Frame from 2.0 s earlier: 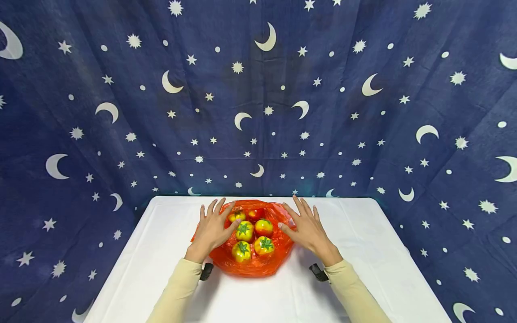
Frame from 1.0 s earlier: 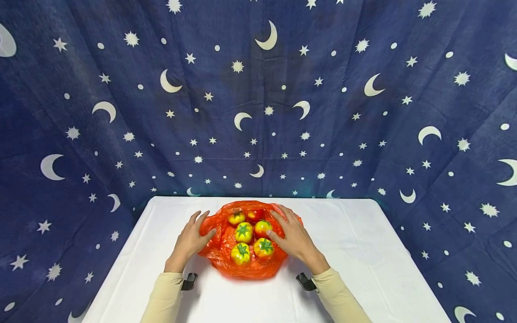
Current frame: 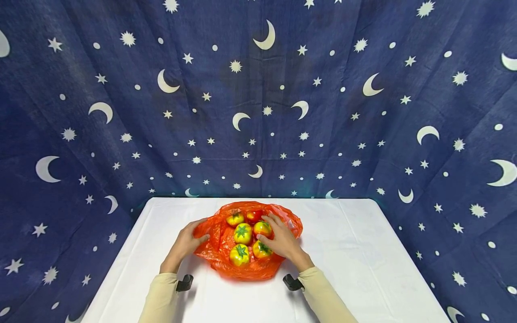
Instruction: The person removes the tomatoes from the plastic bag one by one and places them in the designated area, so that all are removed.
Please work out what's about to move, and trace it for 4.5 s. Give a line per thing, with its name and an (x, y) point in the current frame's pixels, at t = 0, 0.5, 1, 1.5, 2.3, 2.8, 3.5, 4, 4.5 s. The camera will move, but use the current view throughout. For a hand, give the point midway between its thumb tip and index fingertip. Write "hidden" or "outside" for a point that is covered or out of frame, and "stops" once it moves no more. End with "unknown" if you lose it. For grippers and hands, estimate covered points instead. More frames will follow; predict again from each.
yellow-red tomato: (263, 230) (262, 230) (262, 229) (262, 230) (260, 224) (264, 221) (279, 214) (292, 210) (303, 208)
right hand: (261, 227) (260, 225) (259, 224) (259, 226) (257, 223) (261, 221) (277, 215) (291, 211) (301, 208)

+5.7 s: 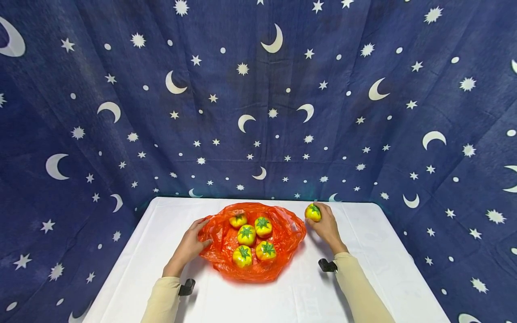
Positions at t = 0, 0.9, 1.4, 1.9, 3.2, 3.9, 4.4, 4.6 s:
right hand: (313, 212) (312, 216) (313, 215) (317, 210) (293, 224) (272, 236) (266, 243) (264, 246)

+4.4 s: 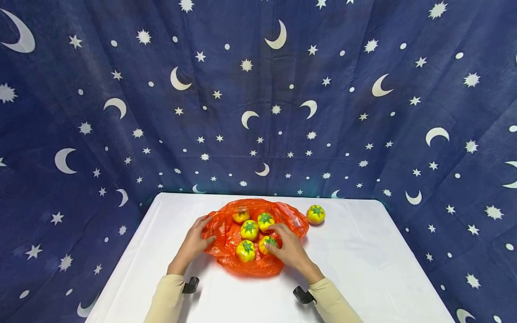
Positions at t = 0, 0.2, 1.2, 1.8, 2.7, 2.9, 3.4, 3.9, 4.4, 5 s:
yellow-red tomato: (267, 245) (267, 245) (268, 248) (269, 247) (275, 234) (277, 232) (284, 225) (293, 221) (303, 220) (314, 219)
right hand: (269, 239) (267, 242) (265, 250) (266, 249) (272, 237) (274, 234) (280, 228) (290, 224) (301, 221) (312, 220)

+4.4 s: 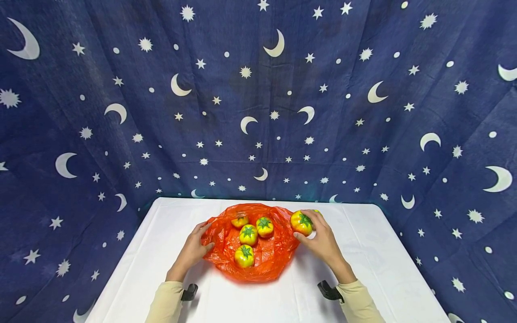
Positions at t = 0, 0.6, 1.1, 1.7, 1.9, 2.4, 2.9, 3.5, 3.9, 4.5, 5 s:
yellow-red tomato: (301, 223) (312, 223) (320, 225) (328, 226) (331, 225) (334, 222) (334, 217) (333, 220) stops
right hand: (300, 224) (310, 223) (319, 224) (328, 225) (332, 225) (336, 222) (336, 216) (335, 218) (334, 220) (333, 220) (336, 215)

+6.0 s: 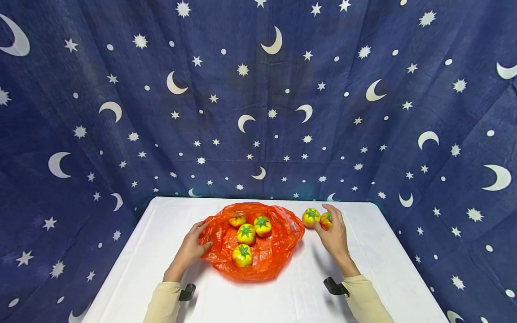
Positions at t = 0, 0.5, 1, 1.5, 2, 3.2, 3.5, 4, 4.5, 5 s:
yellow-red tomato: (242, 255) (242, 255) (242, 255) (242, 255) (242, 255) (242, 254) (242, 255) (242, 255) (243, 246) (250, 233)
right hand: (321, 214) (309, 217) (289, 222) (273, 227) (258, 239) (242, 254) (242, 256) (241, 256) (242, 246) (251, 233)

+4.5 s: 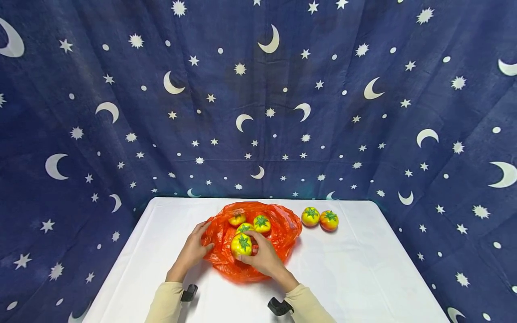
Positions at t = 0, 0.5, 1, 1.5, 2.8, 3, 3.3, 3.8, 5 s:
yellow-red tomato: (242, 246) (249, 233) (263, 222) (275, 221) (302, 228) (305, 229) (311, 231) (315, 233) (312, 235)
right hand: (241, 246) (250, 233) (264, 222) (276, 221) (305, 229) (308, 229) (314, 230) (319, 232) (317, 234)

